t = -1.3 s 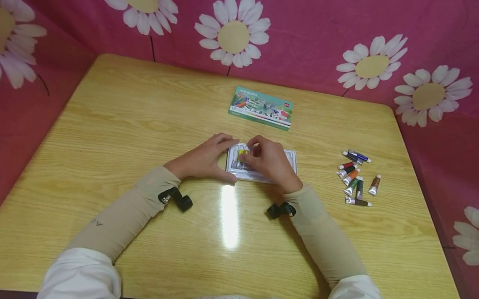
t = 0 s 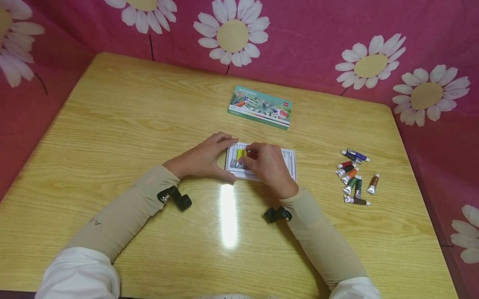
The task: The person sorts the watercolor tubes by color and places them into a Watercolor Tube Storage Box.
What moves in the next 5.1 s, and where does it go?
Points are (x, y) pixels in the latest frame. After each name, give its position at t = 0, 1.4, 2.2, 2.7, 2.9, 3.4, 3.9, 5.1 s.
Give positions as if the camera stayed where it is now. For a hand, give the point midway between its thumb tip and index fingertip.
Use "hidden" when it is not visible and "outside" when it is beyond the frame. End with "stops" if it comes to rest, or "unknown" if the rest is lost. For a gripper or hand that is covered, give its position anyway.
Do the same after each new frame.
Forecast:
right hand: (245, 155) (246, 153) (261, 148) (274, 140) (280, 142) (298, 132) (314, 133) (349, 135)

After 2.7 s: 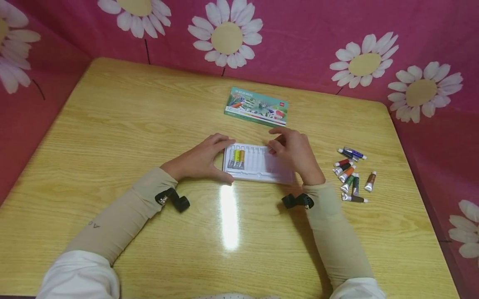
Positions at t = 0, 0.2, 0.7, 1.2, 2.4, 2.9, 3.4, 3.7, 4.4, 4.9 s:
right hand: (271, 140) (276, 142) (294, 132) (310, 132) (345, 133) (348, 134) (349, 134) (348, 137) (349, 149) (349, 163)

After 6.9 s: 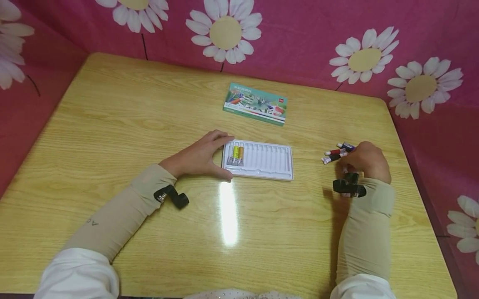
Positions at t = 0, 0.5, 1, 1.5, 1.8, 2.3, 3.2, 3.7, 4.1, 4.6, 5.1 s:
orange paint tube: hidden hidden hidden (332, 147) (330, 143) (323, 138) (301, 138) (294, 138) (288, 136) (281, 138) (271, 142)

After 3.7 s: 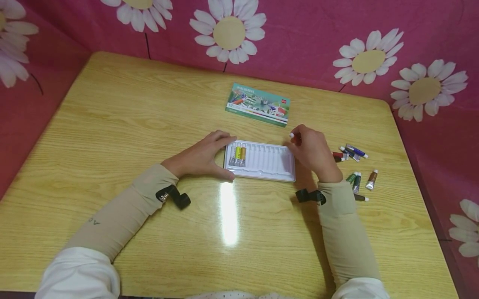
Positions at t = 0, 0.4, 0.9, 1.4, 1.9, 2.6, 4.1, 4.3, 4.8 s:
orange paint tube: (297, 140) (290, 137) (284, 138) (273, 143) (267, 145) (259, 151) (247, 154) stops
right hand: (290, 140) (284, 138) (279, 139) (272, 142) (267, 143) (259, 146) (249, 152) stops

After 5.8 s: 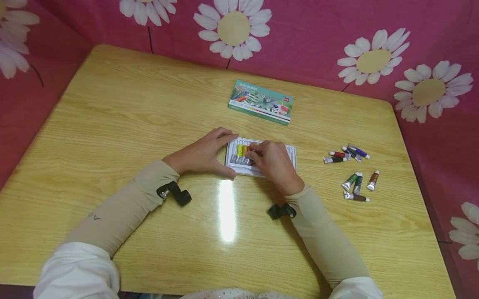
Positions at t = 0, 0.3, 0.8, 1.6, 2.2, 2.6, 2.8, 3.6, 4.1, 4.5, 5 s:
right hand: (250, 150) (252, 150) (253, 152) (261, 147) (273, 143) (288, 138) (297, 140) (326, 144) (331, 148) (330, 150) (326, 149)

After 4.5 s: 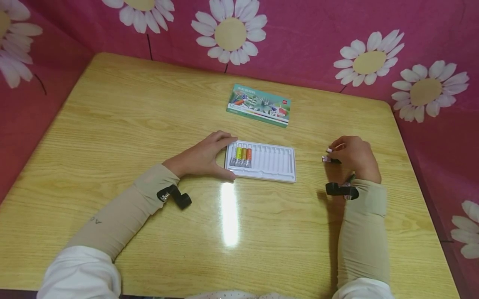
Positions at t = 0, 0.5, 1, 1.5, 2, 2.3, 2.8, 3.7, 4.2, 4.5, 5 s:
red paint tube: (335, 151) (333, 150) (330, 149) (330, 149) (329, 146) (327, 143) (322, 141) (299, 141) (290, 141) (284, 143) (274, 146)
right hand: (328, 151) (325, 150) (323, 148) (323, 150) (322, 143) (321, 139) (315, 139) (296, 136) (287, 137) (282, 139) (274, 141)

